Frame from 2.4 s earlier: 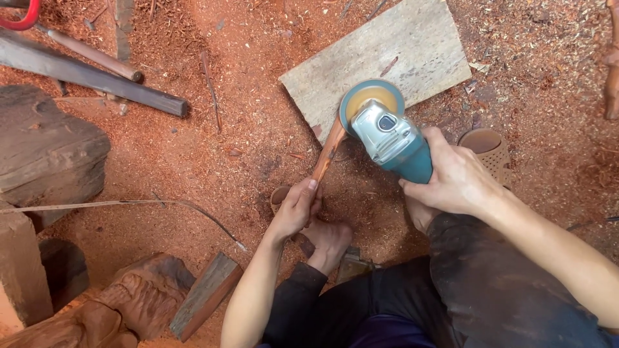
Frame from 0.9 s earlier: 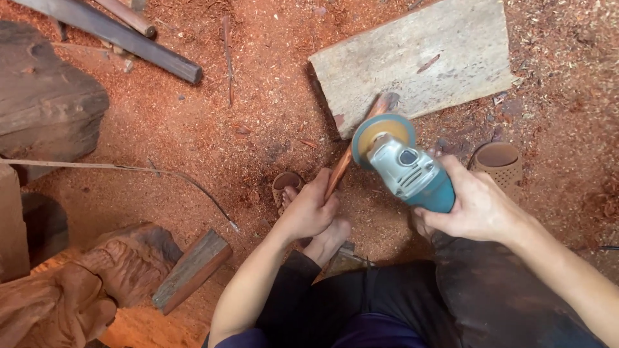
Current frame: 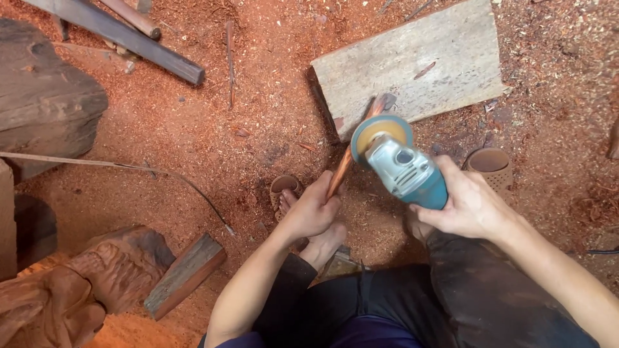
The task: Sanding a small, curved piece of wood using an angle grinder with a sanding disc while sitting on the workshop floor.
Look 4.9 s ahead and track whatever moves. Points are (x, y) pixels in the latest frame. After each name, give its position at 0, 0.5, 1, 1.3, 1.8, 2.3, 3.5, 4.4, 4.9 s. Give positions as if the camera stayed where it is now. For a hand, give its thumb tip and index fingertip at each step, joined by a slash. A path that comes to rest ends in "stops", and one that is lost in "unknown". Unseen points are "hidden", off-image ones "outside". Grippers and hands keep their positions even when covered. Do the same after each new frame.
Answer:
teal angle grinder with sanding disc: (404, 171) (398, 168) (394, 164) (425, 136) (419, 137) (418, 140) (410, 143) (473, 127) (408, 155)
curved reddish wood piece: (344, 164) (339, 159) (340, 157) (349, 146) (346, 143) (351, 145) (348, 148) (341, 148) (341, 153)
left hand: (332, 200)/(339, 194) (328, 199)/(336, 193) (336, 193)/(333, 187) (333, 193)/(327, 186) (334, 186)/(324, 184) (333, 184)/(327, 180) (341, 187)/(333, 186) (328, 179)/(327, 187) (332, 184)/(319, 188)
right hand: (422, 210)/(429, 166) (411, 211)/(420, 169) (406, 206)/(419, 167) (416, 177)/(445, 140) (412, 180)/(438, 145) (423, 187)/(451, 151) (408, 188)/(427, 147) (452, 176)/(470, 132) (412, 199)/(428, 156)

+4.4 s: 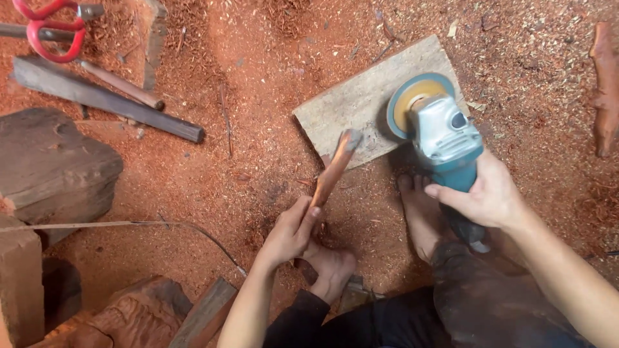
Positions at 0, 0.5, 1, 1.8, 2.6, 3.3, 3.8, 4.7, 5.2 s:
teal angle grinder with sanding disc: (448, 145) (393, 177) (405, 166) (406, 164) (395, 170) (397, 163) (391, 175) (406, 160) (380, 170)
left hand: (319, 208)/(320, 216) (325, 213)/(314, 218) (325, 212)/(313, 213) (325, 210)/(313, 214) (327, 210)/(317, 211) (330, 207)/(324, 207) (328, 206)/(317, 212) (325, 206)/(323, 206) (325, 201)/(326, 205)
right hand: (436, 194)/(446, 150) (402, 219)/(412, 176) (403, 210)/(422, 168) (402, 207)/(421, 167) (392, 212)/(411, 171) (392, 207)/(413, 164) (397, 217)/(413, 177) (401, 204)/(423, 161) (399, 214)/(411, 172)

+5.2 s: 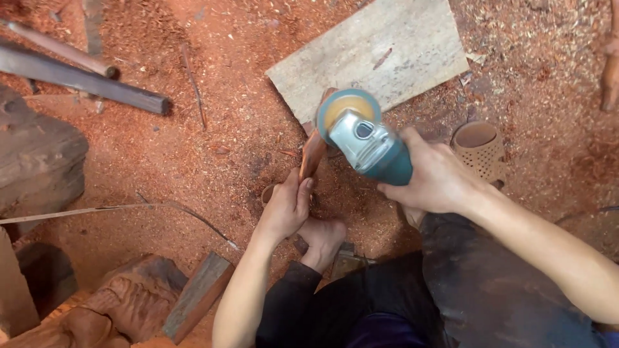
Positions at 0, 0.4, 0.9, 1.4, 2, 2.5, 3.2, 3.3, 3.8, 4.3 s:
teal angle grinder with sanding disc: (366, 146) (407, 125) (382, 143) (382, 138) (395, 146) (382, 135) (572, 211) outside outside outside
curved reddish wood piece: (312, 150) (308, 146) (314, 146) (313, 143) (312, 141) (306, 146) (304, 141) (304, 141) (301, 138) (279, 161)
left hand: (308, 181)/(310, 185) (296, 178)/(302, 189) (310, 179)/(302, 184) (307, 174)/(305, 177) (294, 170)/(301, 189) (291, 178)/(292, 191) (307, 164)/(312, 165) (308, 160)/(315, 164) (300, 175)/(304, 157) (273, 187)/(266, 172)
right hand: (386, 192)/(398, 147) (395, 175)/(423, 132) (381, 192)/(402, 144) (378, 188)/(398, 142) (384, 191)/(407, 146) (371, 182)/(397, 136) (489, 239)/(547, 191) (576, 272)/outside outside (502, 344)/(588, 337)

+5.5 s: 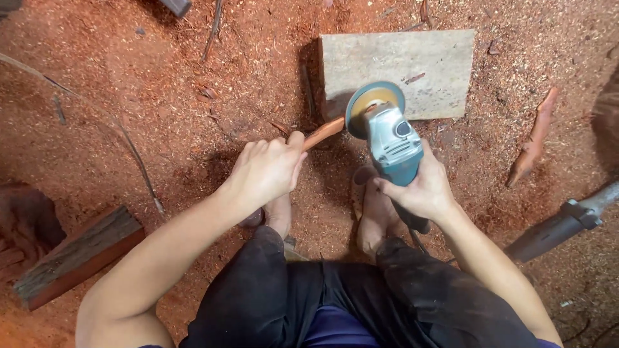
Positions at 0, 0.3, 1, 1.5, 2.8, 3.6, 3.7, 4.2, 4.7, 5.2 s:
teal angle grinder with sanding disc: (393, 147) (399, 146) (445, 145) (397, 162) (388, 150) (379, 160) (380, 161) (383, 157) (393, 150) (393, 148)
curved reddish wood piece: (320, 134) (321, 139) (322, 136) (326, 141) (319, 151) stops
left hand: (298, 156)/(290, 156) (295, 167)/(287, 165) (290, 161)/(304, 168) (305, 174)/(297, 179) (301, 174)/(286, 175) (296, 175)/(281, 176) (296, 175)/(279, 175) (296, 173)/(279, 171) (293, 169)/(279, 167) (278, 165)/(277, 163)
right hand: (371, 181)/(401, 147) (370, 175)/(401, 144) (434, 190)/(429, 151) (377, 199)/(401, 161) (377, 189)/(398, 151) (368, 198)/(388, 161) (368, 198)/(389, 162) (370, 196)/(392, 160) (375, 188)/(398, 147) (380, 187)/(399, 145)

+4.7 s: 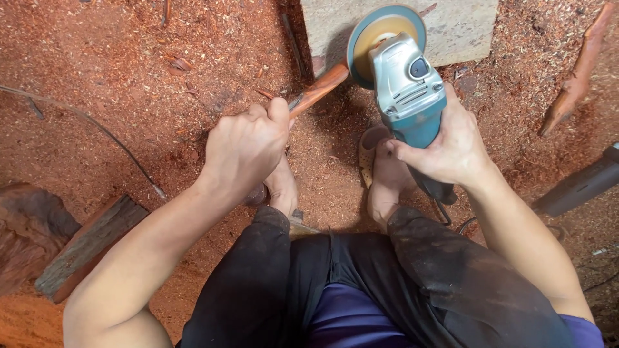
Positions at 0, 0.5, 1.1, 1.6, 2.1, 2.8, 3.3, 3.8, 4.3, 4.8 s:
teal angle grinder with sanding disc: (411, 95) (412, 92) (418, 94) (414, 94) (410, 87) (396, 90) (408, 76) (417, 68) (414, 76) (418, 74)
curved reddish wood piece: (311, 95) (311, 94) (314, 88) (313, 88) (311, 84) (309, 78) (313, 72) (319, 80) (325, 84) (327, 86)
left hand: (285, 119)/(267, 117) (264, 115)/(263, 112) (258, 107)/(260, 91) (260, 110)/(261, 98) (285, 119)/(262, 115) (285, 117)/(268, 116) (290, 116)/(278, 122) (285, 113)/(270, 111) (273, 110)/(272, 96) (273, 115)/(274, 103)
right hand: (384, 144)/(418, 91) (390, 143)/(419, 89) (402, 149)/(418, 96) (397, 148)/(419, 92) (392, 143)/(422, 91) (386, 144)/(411, 93) (391, 131)/(418, 81) (399, 125)/(430, 80) (397, 134)/(425, 84) (401, 132)/(427, 85)

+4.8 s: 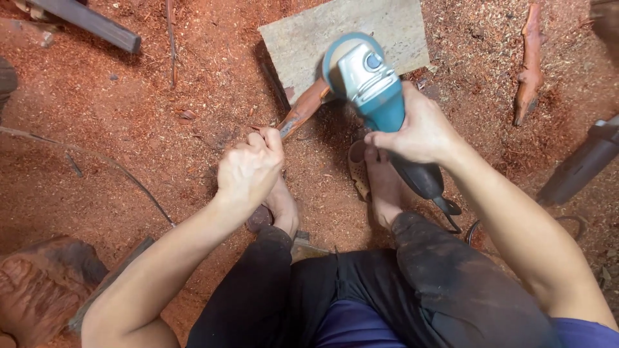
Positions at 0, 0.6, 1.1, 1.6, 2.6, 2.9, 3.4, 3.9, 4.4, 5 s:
teal angle grinder with sanding disc: (374, 89) (371, 89) (384, 66) (362, 98) (373, 113) (383, 102) (382, 98) (371, 106) (354, 129) (391, 91)
curved reddish wood piece: (301, 110) (296, 106) (291, 89) (285, 109) (286, 121) (295, 124) (292, 124) (291, 130) (285, 131) (297, 125)
left hand: (259, 140)/(258, 130) (278, 144)/(262, 144) (268, 134)/(261, 141) (272, 141)/(260, 142) (264, 151)/(253, 152) (268, 154)/(256, 154) (269, 156)/(259, 162) (273, 158)/(264, 167) (272, 158)/(266, 169) (275, 161)/(269, 161)
right hand: (368, 139)/(386, 97) (364, 136)/(384, 94) (370, 116)/(398, 77) (363, 144)/(381, 101) (368, 157)/(384, 115) (371, 150)/(387, 109) (371, 146)/(390, 107) (367, 145)/(389, 104) (356, 152)/(376, 111) (371, 142)/(393, 102)

